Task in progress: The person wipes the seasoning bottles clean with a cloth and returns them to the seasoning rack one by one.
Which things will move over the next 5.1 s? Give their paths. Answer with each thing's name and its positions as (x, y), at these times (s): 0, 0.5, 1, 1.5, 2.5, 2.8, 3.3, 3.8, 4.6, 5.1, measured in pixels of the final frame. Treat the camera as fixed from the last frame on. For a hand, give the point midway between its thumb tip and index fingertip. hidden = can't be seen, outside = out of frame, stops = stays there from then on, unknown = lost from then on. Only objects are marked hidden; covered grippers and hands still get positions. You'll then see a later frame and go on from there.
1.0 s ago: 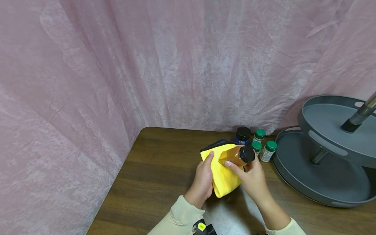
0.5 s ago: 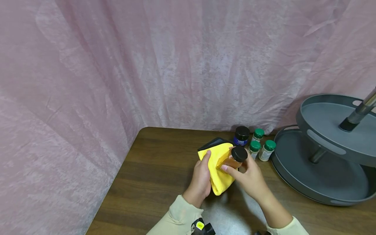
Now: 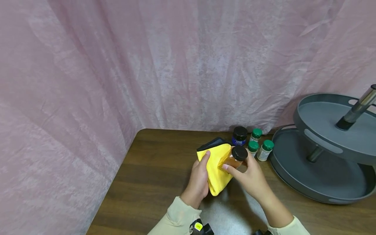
orange spice jar with black lid: (235, 159) (238, 155) (248, 149) (264, 147) (290, 146) (293, 149) (295, 152) (296, 155) stops
left hand: (210, 150) (209, 150) (204, 149) (203, 148) (204, 149) stops
right hand: (226, 155) (231, 155) (244, 147) (261, 146) (287, 145) (289, 148) (292, 153) (294, 153) (295, 149) (297, 145)

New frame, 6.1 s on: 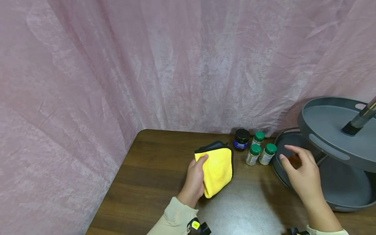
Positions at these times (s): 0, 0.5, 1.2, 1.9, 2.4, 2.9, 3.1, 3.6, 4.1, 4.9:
green-capped seasoning bottle with white label: (253, 155) (253, 155) (253, 155) (253, 155) (251, 156) (245, 156) (245, 156) (245, 156) (235, 165) (234, 166)
right hand: (281, 151) (262, 154) (257, 153) (254, 151) (251, 151) (245, 156) (244, 155) (242, 153) (230, 161) (226, 163)

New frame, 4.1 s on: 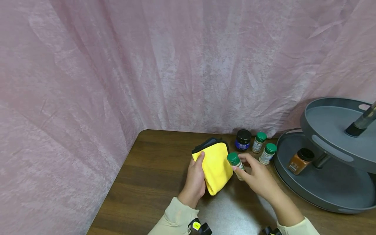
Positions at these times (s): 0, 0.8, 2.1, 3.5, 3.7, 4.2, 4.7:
yellow cloth with black edging: (214, 166) (217, 167) (221, 162) (223, 161) (222, 162) (222, 171) (223, 158)
green-capped seasoning bottle with white label: (237, 165) (235, 166) (233, 172) (233, 173) (232, 174) (235, 167) (237, 168)
left hand: (203, 150) (213, 154) (222, 159) (224, 161) (223, 159) (220, 156) (223, 158)
right hand: (231, 162) (227, 164) (224, 170) (224, 173) (223, 173) (227, 164) (227, 165)

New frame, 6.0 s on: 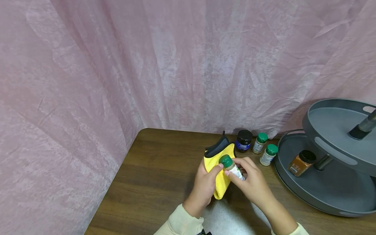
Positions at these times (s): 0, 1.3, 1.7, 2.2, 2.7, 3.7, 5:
yellow cloth with black edging: (219, 163) (223, 160) (225, 160) (221, 159) (223, 160) (218, 156) (217, 155)
left hand: (219, 158) (228, 162) (228, 162) (225, 161) (228, 162) (221, 160) (219, 158)
right hand: (226, 167) (232, 160) (233, 160) (227, 164) (231, 161) (223, 165) (226, 163)

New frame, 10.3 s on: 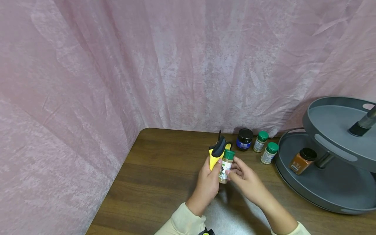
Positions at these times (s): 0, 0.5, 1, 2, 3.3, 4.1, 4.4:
yellow cloth with black edging: (218, 153) (220, 155) (221, 155) (223, 158) (219, 168) (224, 172) (221, 170)
green-capped seasoning bottle with white label: (226, 167) (230, 163) (230, 167) (233, 164) (237, 159) (239, 157) (235, 160)
right hand: (224, 163) (227, 161) (225, 165) (227, 163) (232, 157) (235, 155) (232, 158)

